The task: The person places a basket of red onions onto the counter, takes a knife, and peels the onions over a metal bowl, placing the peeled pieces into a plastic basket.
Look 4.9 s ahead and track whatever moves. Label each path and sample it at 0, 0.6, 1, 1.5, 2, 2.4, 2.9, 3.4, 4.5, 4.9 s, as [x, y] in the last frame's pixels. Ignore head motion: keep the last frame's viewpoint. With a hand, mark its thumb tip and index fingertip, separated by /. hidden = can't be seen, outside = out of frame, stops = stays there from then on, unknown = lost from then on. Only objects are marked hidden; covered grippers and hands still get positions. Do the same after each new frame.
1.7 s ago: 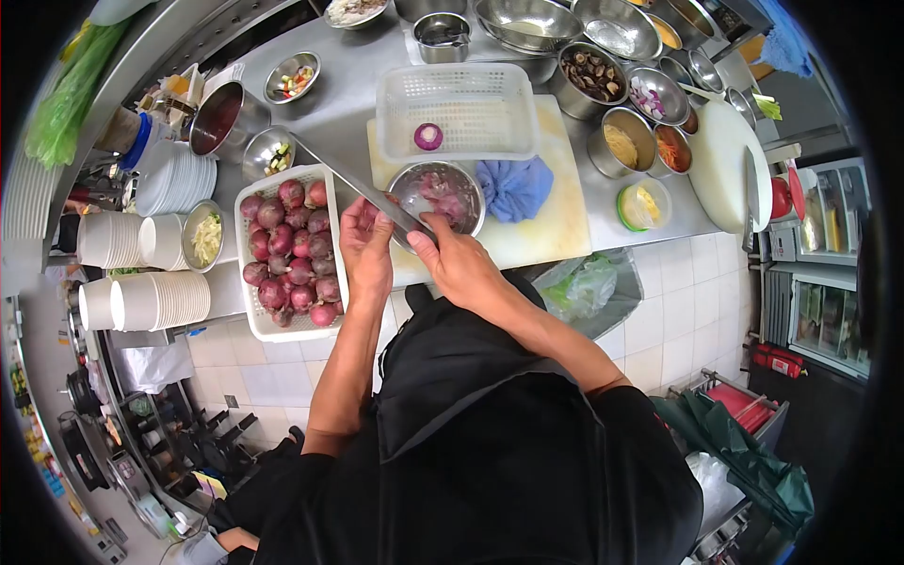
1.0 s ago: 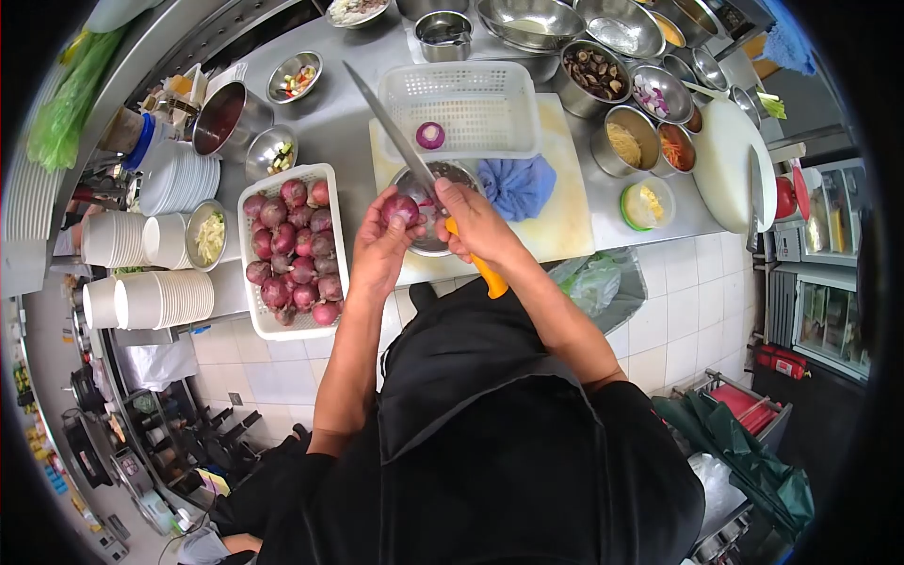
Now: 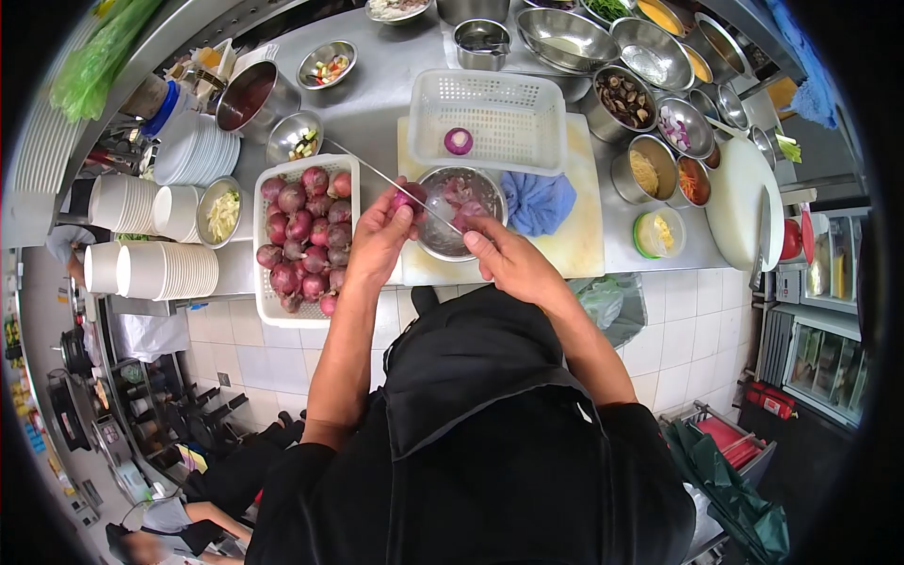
long knife with orange handle: [424, 206] [421, 208] [429, 201] [454, 193] [426, 208] [437, 198] [444, 208] [439, 202] [432, 205] [451, 194]
red onion: [407, 201] [427, 215] [435, 214] [438, 208] [427, 209] [434, 217] [435, 219] stops
left hand: [407, 203]/[408, 177] [420, 208]/[433, 205] [435, 218]/[443, 205] [445, 216]/[444, 186] [446, 214]/[441, 188] [441, 222]/[437, 197] [443, 221]/[443, 200] [437, 222]/[439, 205] [443, 229]/[435, 199] [445, 231]/[427, 196]
right hand: [470, 231]/[469, 224] [460, 232]/[465, 219] [462, 219]/[464, 214] [479, 201]/[463, 210] [455, 229]/[460, 200] [464, 216]/[458, 209] [466, 220]/[462, 208] [462, 218]/[457, 210] [459, 220]/[449, 214] [473, 209]/[467, 211]

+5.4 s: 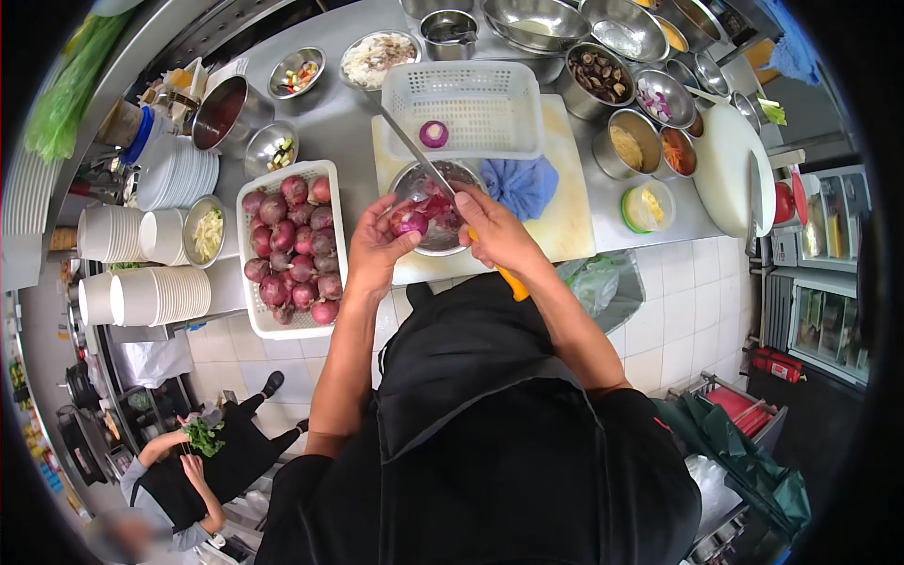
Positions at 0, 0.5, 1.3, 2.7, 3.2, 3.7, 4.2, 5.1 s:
long knife with orange handle: [438, 178] [432, 187] [420, 198] [420, 193] [437, 185] [435, 189] [394, 211] [401, 206]
left hand: [421, 228]/[397, 192] [427, 230]/[404, 198] [412, 219]/[400, 196] [420, 214]/[395, 202] [405, 215]/[407, 200] [397, 216]/[413, 203] [420, 222]/[405, 196] [423, 222]/[398, 200]
right hand: [460, 194]/[450, 194] [452, 204]/[445, 206] [449, 205]/[443, 189] [438, 207]/[430, 204] [461, 199]/[453, 189] [456, 196]/[445, 196] [430, 226]/[430, 205] [431, 226]/[432, 202]

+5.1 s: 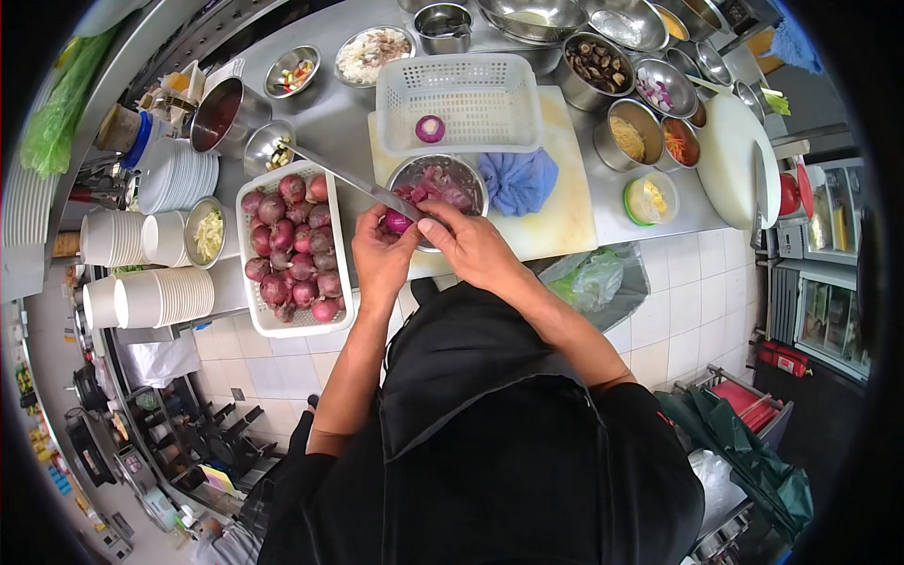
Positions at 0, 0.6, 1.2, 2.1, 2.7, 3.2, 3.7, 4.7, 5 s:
long knife with orange handle: [395, 203] [400, 198] [426, 166] [430, 174] [401, 190] [423, 185] [438, 187] [431, 189] [399, 209]
red onion: [397, 220] [399, 221] [394, 210] [410, 214] [403, 212] [402, 216] [401, 221] [384, 212] [383, 206]
left hand: [419, 218]/[394, 197] [417, 220]/[393, 197] [386, 208]/[389, 191] [395, 213]/[403, 198] [384, 205]/[402, 191] [381, 212]/[394, 192] [392, 230]/[382, 188] [371, 218]/[375, 186] [360, 201]/[386, 192]
right hand: [426, 222]/[427, 198] [429, 213]/[425, 202] [453, 199]/[449, 184] [447, 189]/[439, 197] [432, 203]/[420, 195] [446, 197]/[443, 187] [457, 196]/[448, 197] [452, 203]/[449, 206] [433, 230]/[435, 198]

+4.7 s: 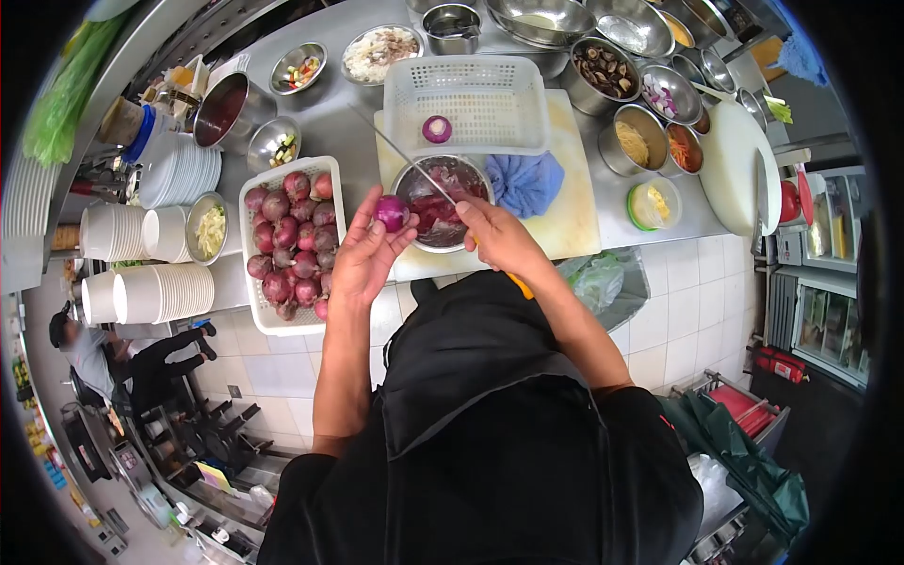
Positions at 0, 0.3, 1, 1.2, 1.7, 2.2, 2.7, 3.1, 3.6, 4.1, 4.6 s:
long knife with orange handle: [439, 189] [407, 208] [428, 183] [452, 177] [476, 179] [466, 199] [457, 172] [449, 169] [442, 184] [444, 194] [482, 175]
red onion: [390, 212] [389, 206] [430, 220] [402, 205] [444, 111] stops
small steel bowl of zucchini pieces: [274, 144] [274, 144] [274, 144] [274, 144] [271, 144] [298, 102] [309, 80] stops
white paper bowl: [158, 232] [158, 232] [158, 232] [158, 232] [158, 232] [158, 232] [158, 232] [158, 232] [150, 237] [110, 224] [329, 123]
left hand: [379, 217]/[383, 185] [368, 200]/[394, 191] [419, 216]/[429, 199] [394, 197]/[402, 181] [260, 135]/[245, 129] [281, 122]/[285, 125] [374, 156]/[370, 139] [407, 193]/[399, 174] [167, 228]/[145, 234] [123, 201]/[116, 219] [191, 167]/[182, 171]
right hand: [461, 204]/[456, 207] [442, 230]/[444, 199] [452, 197]/[457, 177] [473, 193]/[470, 182] [494, 205]/[493, 196] [480, 224]/[484, 210] [478, 183]/[458, 210] [472, 173]/[458, 206] [460, 192]/[462, 200] [464, 206]/[462, 215] [503, 196]/[494, 199]

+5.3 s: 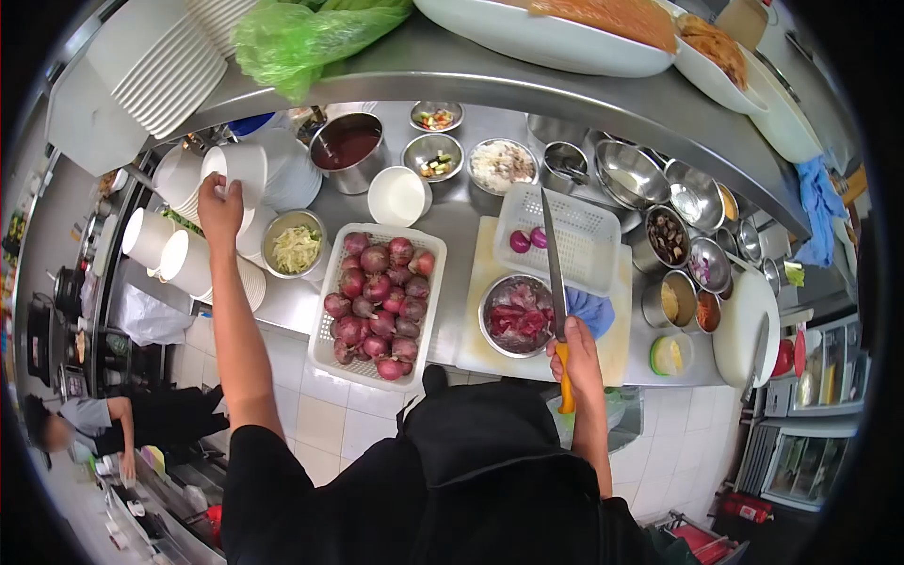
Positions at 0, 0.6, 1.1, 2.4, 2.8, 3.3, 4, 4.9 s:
long knife with orange handle: [580, 315] [588, 323] [592, 333] [594, 320] [573, 307] [548, 309] [561, 313] [589, 324]
red onion: hidden hidden hidden hidden [364, 253] [451, 260] hidden hidden
white paper bowl: [398, 196] [398, 196] [398, 196] [398, 196] [398, 196] [398, 196] [449, 214] [464, 164]
white paper bowl: [234, 172] [384, 192] [389, 203] stops
left hand: [235, 178]/[228, 178] [423, 199]/[397, 177] [413, 206]/[413, 185] [539, 255]/[542, 236] [393, 262]/[377, 242] [438, 252]/[443, 234] [430, 192]/[425, 184] [439, 99]/[439, 108]

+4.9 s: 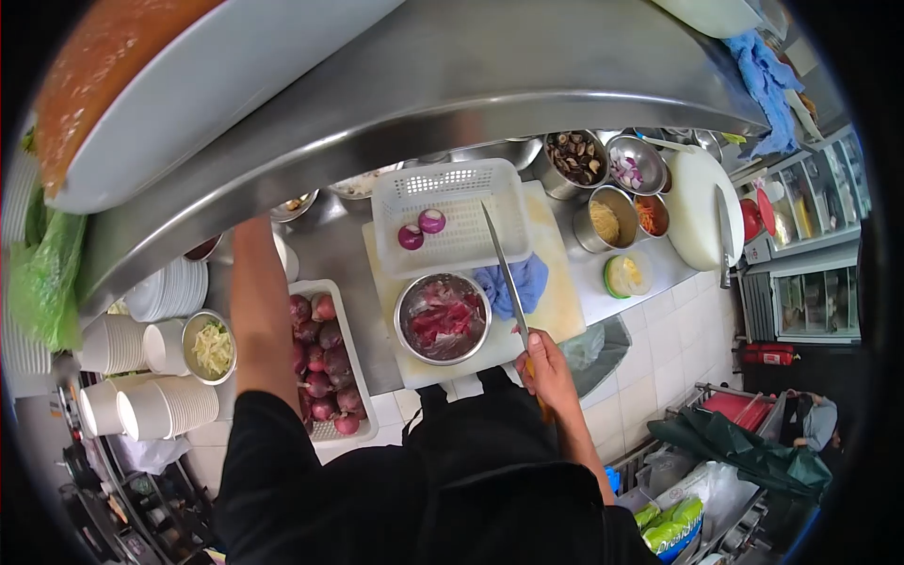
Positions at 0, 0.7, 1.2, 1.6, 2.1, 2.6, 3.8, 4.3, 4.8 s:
long knife with orange handle: [516, 307] [413, 331] [441, 331] [446, 298] [452, 304] [449, 305] [467, 333] [441, 342] [456, 325]
red onion: hidden [359, 304] [407, 315] [438, 327] [415, 326] [425, 331] [391, 318] [394, 318] [424, 332]
white paper bowl: [312, 182] [301, 134] stops
left hand: [256, 134]/[263, 142] [370, 308]/[356, 284] [427, 320]/[401, 296] [451, 339]/[429, 297] [410, 331]/[401, 297] [430, 335]/[409, 310] [400, 320]/[382, 291] [405, 316]/[393, 295] [430, 327]/[415, 300]
right hand: [534, 333]/[517, 332] [453, 352]/[453, 335] [466, 357]/[473, 337] [467, 309]/[457, 316] [474, 314]/[460, 317] [469, 324]/[459, 332] [485, 344]/[474, 322] [474, 367]/[475, 340] [473, 328]/[466, 304]

